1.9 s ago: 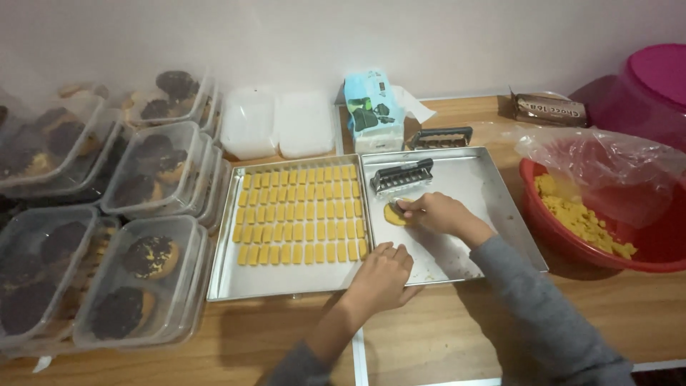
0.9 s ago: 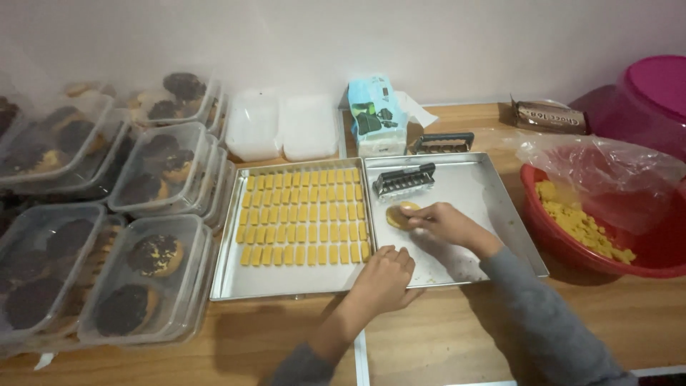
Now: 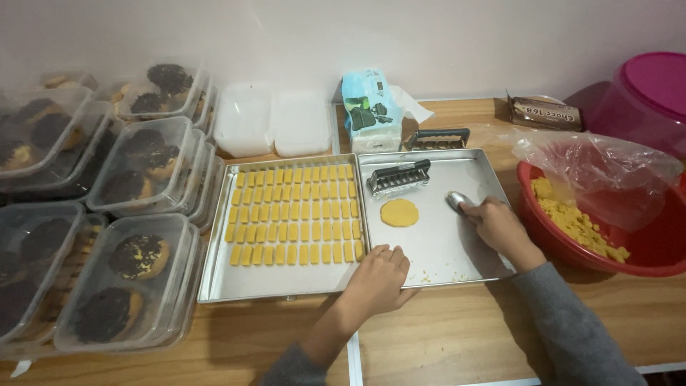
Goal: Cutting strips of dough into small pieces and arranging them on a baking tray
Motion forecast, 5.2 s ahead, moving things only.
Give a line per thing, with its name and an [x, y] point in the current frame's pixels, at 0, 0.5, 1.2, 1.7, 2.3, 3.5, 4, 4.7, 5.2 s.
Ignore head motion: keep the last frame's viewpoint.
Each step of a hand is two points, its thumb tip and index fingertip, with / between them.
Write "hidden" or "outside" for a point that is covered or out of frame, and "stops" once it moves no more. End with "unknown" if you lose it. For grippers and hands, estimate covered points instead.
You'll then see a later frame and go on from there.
metal dough cutter with black handle: [399, 179] [397, 179] [418, 209] stops
left hand: [420, 290]/[402, 264] [421, 289]/[400, 265] [418, 292]/[403, 261] [419, 292]/[404, 262] [418, 292]/[404, 262] [423, 293]/[402, 261] [400, 195]/[397, 197] [394, 198]/[396, 194] [391, 201]/[398, 192]
right hand: [471, 219]/[462, 212] [411, 175]/[391, 156] [428, 202]/[416, 193] [427, 202]/[414, 194] [424, 202]/[412, 194] [416, 201]/[407, 198] [419, 204]/[407, 196] [423, 209]/[410, 197] [416, 207]/[410, 199]

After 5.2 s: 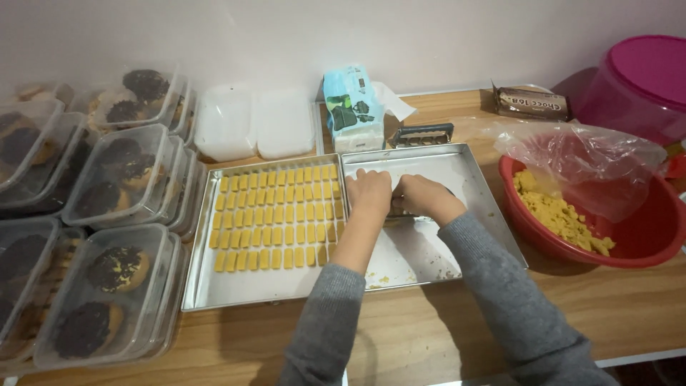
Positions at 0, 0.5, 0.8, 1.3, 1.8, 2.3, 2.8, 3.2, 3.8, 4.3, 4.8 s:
metal spoon: hidden hidden hidden hidden hidden hidden hidden [459, 215] [451, 207] [446, 185] [448, 188]
metal dough cutter with black handle: [399, 206] [402, 208] [410, 208] [402, 208] [395, 208] [386, 175] [386, 182] stops
left hand: [376, 201]/[383, 192] [379, 194]/[386, 189] [393, 218]/[392, 217] [416, 289]/[399, 273] [412, 286]/[394, 277] [418, 289]/[398, 276] [415, 291]/[394, 280] stops
right hand: [400, 206]/[395, 198] [402, 203]/[399, 200] [397, 202]/[394, 201] [399, 201]/[393, 194] [396, 200]/[391, 195] [385, 169]/[379, 166] [385, 171]/[383, 161] [472, 216]/[476, 214] [451, 209]/[451, 207] [445, 178]/[446, 176] [442, 183]/[430, 187]

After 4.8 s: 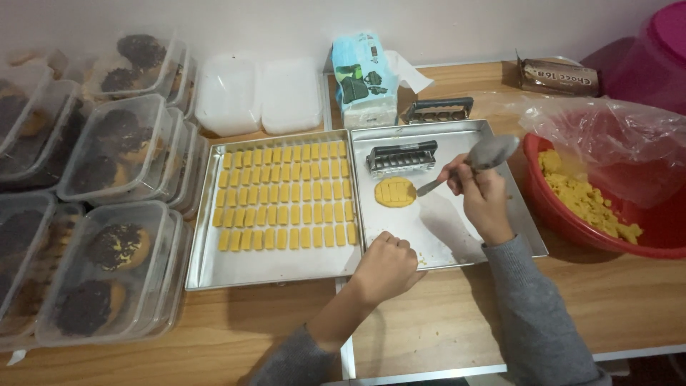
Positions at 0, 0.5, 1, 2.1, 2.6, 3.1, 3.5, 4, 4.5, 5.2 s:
metal spoon: [466, 167] [450, 170] [443, 173] [440, 174] [439, 174] [449, 170] stops
right hand: [460, 162]/[446, 166] [441, 170]/[426, 180] [434, 174]/[420, 183] [429, 176]/[420, 183] [428, 175]/[418, 184] [441, 164]/[428, 180] [443, 164]/[431, 178] [441, 167]/[428, 183] [442, 166]/[429, 180] [439, 165]/[425, 176]

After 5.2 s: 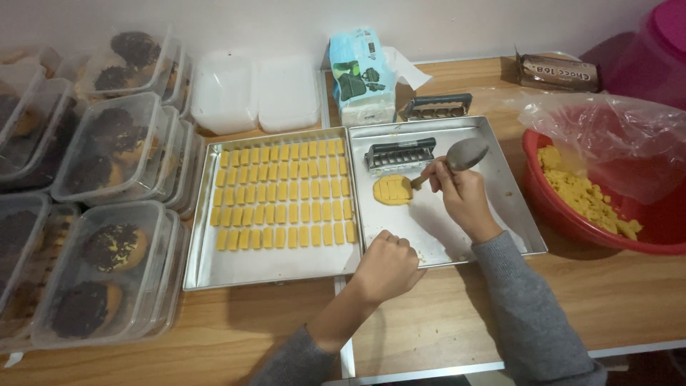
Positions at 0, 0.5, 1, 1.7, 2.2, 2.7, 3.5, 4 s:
right hand: [437, 162]/[424, 173] [439, 160]/[425, 169] [443, 159]/[425, 168] [447, 156]/[428, 169] stops

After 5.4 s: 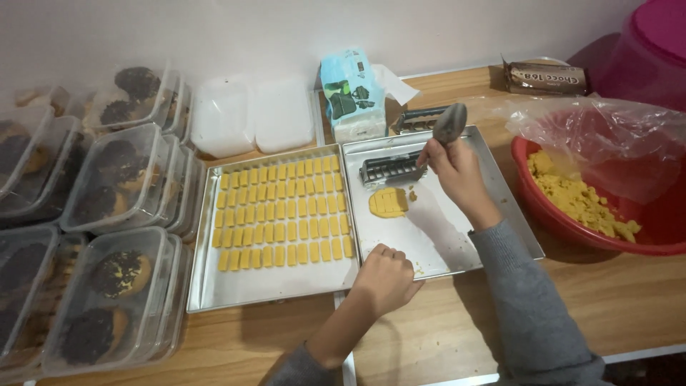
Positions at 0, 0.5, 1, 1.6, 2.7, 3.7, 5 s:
metal spoon: [439, 140] [426, 148] [418, 152] [413, 156] [411, 158] [405, 161] [401, 162]
right hand: [429, 136]/[418, 153] [415, 147]/[414, 153] [408, 152]/[410, 158] [406, 158]/[404, 156] [403, 159]/[400, 158] [394, 160]/[395, 163] [393, 165]/[392, 166]

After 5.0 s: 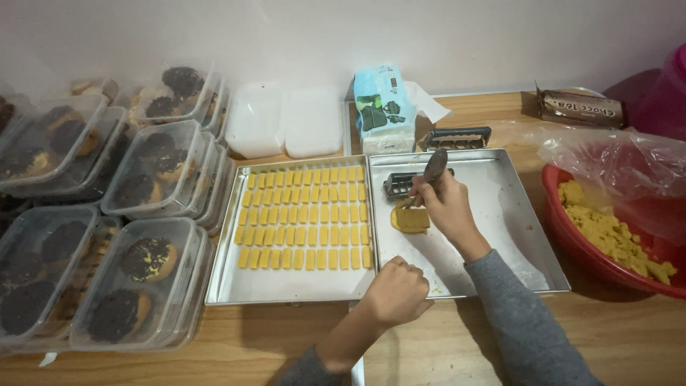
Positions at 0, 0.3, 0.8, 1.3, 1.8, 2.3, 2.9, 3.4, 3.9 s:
metal spoon: [428, 179] [421, 180] [422, 184] [412, 191] stops
right hand: [419, 181]/[418, 182] [411, 183]/[410, 184] [412, 181]/[410, 185] [400, 189]/[403, 197] [403, 187]/[399, 199] [403, 190]/[398, 205] [399, 196]/[399, 204] stops

